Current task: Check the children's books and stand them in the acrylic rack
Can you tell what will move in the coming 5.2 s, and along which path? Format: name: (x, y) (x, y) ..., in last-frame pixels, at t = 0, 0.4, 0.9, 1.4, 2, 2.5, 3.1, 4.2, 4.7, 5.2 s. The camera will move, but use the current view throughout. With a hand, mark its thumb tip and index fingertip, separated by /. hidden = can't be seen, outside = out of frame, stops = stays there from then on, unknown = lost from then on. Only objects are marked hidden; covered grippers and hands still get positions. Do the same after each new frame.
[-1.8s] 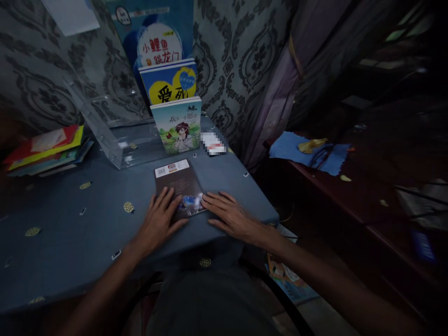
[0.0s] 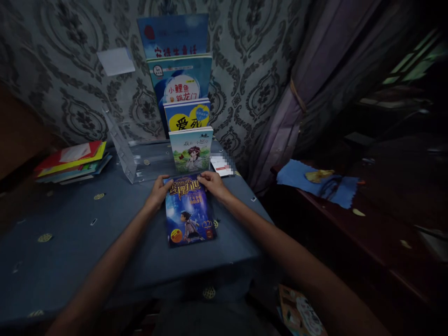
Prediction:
left hand: (175, 178)/(170, 178) (183, 189)/(183, 188) (190, 193)/(196, 188) (192, 191)/(202, 186) (195, 204)/(209, 204) (192, 230)/(217, 232) (206, 236)/(210, 226) (202, 248)/(211, 234) (170, 260)/(183, 246) (174, 256)/(184, 245)
right hand: (195, 177)/(198, 180) (199, 184)/(199, 176) (203, 184)/(196, 180) (205, 182)/(198, 177) (203, 185)/(197, 179) (201, 187)/(197, 180) (202, 200)/(195, 194) (220, 250)/(206, 234) (209, 254)/(197, 238) (205, 263)/(195, 243)

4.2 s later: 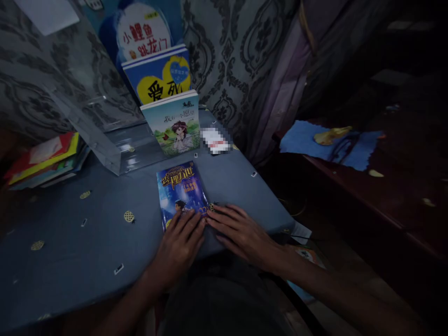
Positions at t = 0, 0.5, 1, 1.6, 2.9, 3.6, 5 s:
dark blue book with gold title: (182, 194) (182, 197) (181, 197) (185, 196) (166, 198) (165, 201) (181, 204)
left hand: (200, 236)/(208, 221) (167, 254)/(179, 238) (171, 249)/(180, 236) (194, 199)/(199, 191) (192, 187)/(189, 188) (186, 186)/(184, 186) (166, 188)/(164, 178)
right hand: (219, 235)/(203, 222) (207, 242)/(193, 228) (204, 252)/(191, 233) (203, 199)/(192, 186) (200, 161)/(195, 167) (195, 178)/(193, 180) (179, 203)/(181, 177)

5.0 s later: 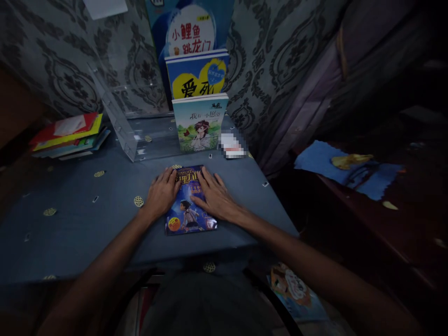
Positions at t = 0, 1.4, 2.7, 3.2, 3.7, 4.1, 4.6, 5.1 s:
dark blue book with gold title: (190, 199) (190, 201) (199, 105) (200, 105) (199, 106) (204, 108) stops
left hand: (179, 181)/(177, 171) (169, 188)/(174, 187) (178, 101)/(181, 96) (180, 105)/(182, 100) (178, 109)/(181, 106) (180, 114)/(183, 108) stops
right hand: (189, 197)/(194, 173) (204, 212)/(203, 188) (218, 118)/(216, 110) (217, 115)/(217, 108) (217, 116)/(217, 110) stops

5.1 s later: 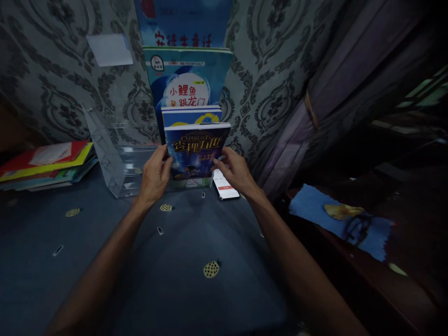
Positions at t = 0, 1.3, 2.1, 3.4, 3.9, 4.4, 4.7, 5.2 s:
dark blue book with gold title: (196, 153) (192, 167) stops
left hand: (171, 157)/(175, 150) (173, 168)/(171, 165) (171, 167)/(171, 167) (170, 167)/(173, 161) (170, 167)/(172, 161) (170, 167)/(173, 160) (170, 167)/(171, 154) (170, 167)/(170, 152)
right hand: (212, 159)/(211, 157) (213, 168)/(211, 165) (210, 172)/(208, 169) (200, 158)/(215, 139) (203, 165)/(214, 146) (204, 166)/(211, 149) (209, 144)/(214, 130) (210, 138)/(211, 127)

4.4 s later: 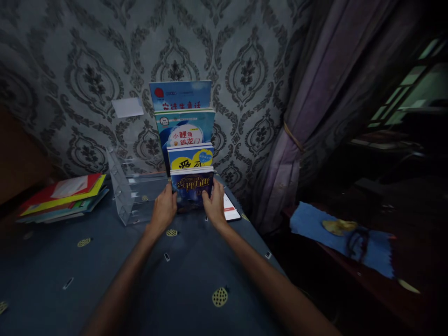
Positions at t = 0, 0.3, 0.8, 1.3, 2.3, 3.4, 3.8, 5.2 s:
left hand: (174, 193)/(177, 187) (174, 193)/(175, 182) (174, 193)/(174, 180) (179, 179)/(168, 163) (162, 187)/(166, 183) (177, 204)/(176, 190) (177, 203)/(177, 190) (174, 196)/(173, 178)
right hand: (204, 191)/(209, 176) (206, 172)/(210, 161) (207, 167)/(207, 158) (209, 159)/(210, 148) (214, 181)/(215, 172) (208, 193)/(208, 184) (208, 192)/(208, 184) (206, 186)/(211, 173)

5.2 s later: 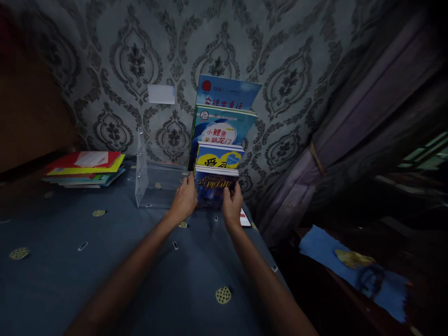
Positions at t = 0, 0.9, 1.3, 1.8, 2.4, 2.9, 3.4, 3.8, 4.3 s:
left hand: (193, 189)/(195, 172) (206, 199)/(216, 200) unknown
right hand: (225, 187)/(232, 175) (216, 218)/(214, 207) (202, 229)/(200, 219) (202, 229)/(198, 219) (199, 234)/(191, 227) (198, 234)/(191, 230) stops

